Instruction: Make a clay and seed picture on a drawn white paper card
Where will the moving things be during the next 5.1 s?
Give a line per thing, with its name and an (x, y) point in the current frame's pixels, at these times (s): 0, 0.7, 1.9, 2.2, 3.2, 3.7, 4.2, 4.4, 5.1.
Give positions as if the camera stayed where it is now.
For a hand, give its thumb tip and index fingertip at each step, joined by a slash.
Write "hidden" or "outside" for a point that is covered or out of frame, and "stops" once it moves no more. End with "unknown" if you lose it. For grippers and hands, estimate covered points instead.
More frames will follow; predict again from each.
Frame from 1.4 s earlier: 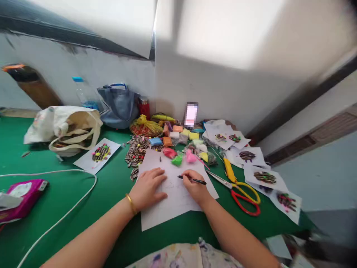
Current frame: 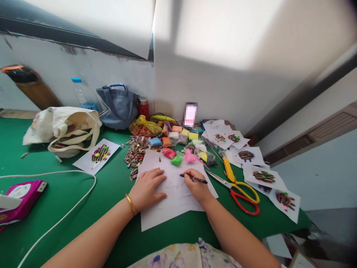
black pen: (194, 179) (194, 177) (197, 175) (198, 176) (197, 175) (199, 179) (202, 193) stops
white paper sheet with drawing: (170, 190) (170, 190) (170, 190) (170, 190) (170, 190) (175, 198) (176, 214) stops
left hand: (164, 196)/(167, 178) (165, 196)/(167, 178) (166, 196)/(168, 178) (166, 196)/(167, 179) (166, 196)/(167, 179) (168, 205)/(168, 186) (168, 218)/(170, 197) (167, 216)/(171, 197) (172, 222)/(172, 197)
right hand: (187, 175)/(183, 176) (187, 174)/(183, 175) (191, 173)/(187, 173) (191, 172)/(187, 172) (190, 172)/(187, 172) (192, 176)/(188, 177) (195, 190)/(190, 186) (195, 191)/(190, 187) (194, 192)/(191, 192)

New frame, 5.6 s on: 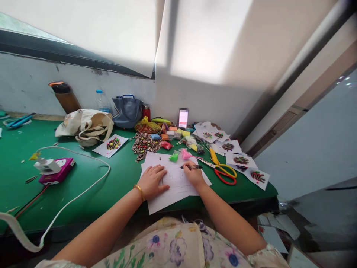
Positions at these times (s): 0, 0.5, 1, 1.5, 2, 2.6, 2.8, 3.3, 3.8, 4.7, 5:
left hand: (168, 188)/(168, 173) (166, 194)/(166, 178) (167, 181)/(167, 169) (165, 177)/(166, 164) (166, 174)/(165, 164) (166, 175)/(166, 165) (167, 174)/(166, 165) (166, 175)/(166, 164) (166, 175)/(166, 164) stops
right hand: (186, 167)/(183, 167) (184, 171)/(182, 172) (182, 165)/(180, 166) (182, 160)/(180, 161) stops

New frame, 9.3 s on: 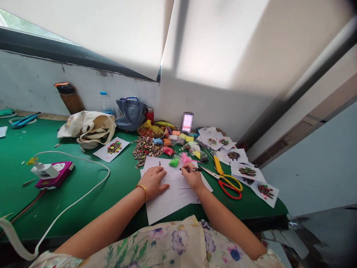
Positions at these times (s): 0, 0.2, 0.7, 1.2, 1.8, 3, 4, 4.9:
right hand: (183, 169)/(183, 170) (183, 170)/(182, 172) (182, 171)/(181, 172) (183, 170)/(182, 171) (179, 173)/(177, 175) (179, 174)/(177, 176) (180, 173)/(179, 175) (182, 173)/(181, 174)

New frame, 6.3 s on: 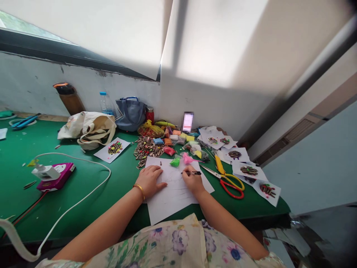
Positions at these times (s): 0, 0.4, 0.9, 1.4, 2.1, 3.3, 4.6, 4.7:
black pen: (191, 173) (185, 178) (186, 177) (186, 176) (186, 175) (192, 173) stops
right hand: (185, 172)/(184, 174) (178, 177)/(175, 178) (179, 176)/(177, 178) (180, 175)/(178, 177) (180, 175)/(179, 177) (186, 172)/(184, 174) stops

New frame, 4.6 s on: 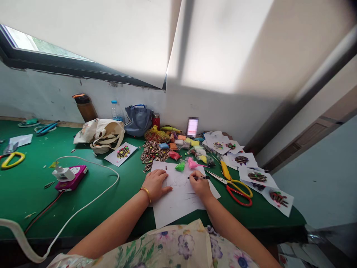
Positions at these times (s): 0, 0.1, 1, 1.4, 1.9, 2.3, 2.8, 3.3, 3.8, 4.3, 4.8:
black pen: (199, 177) (198, 177) (191, 184) (191, 184) (191, 183) (192, 182) (193, 182) (195, 181) (198, 179) stops
right hand: (192, 177)/(191, 179) (192, 177)/(191, 179) (184, 183)/(182, 184) (184, 183)/(182, 185) (185, 183)/(183, 184) (186, 181)/(184, 183) (187, 180)/(185, 182) (189, 179)/(187, 181) (191, 178)/(189, 180) stops

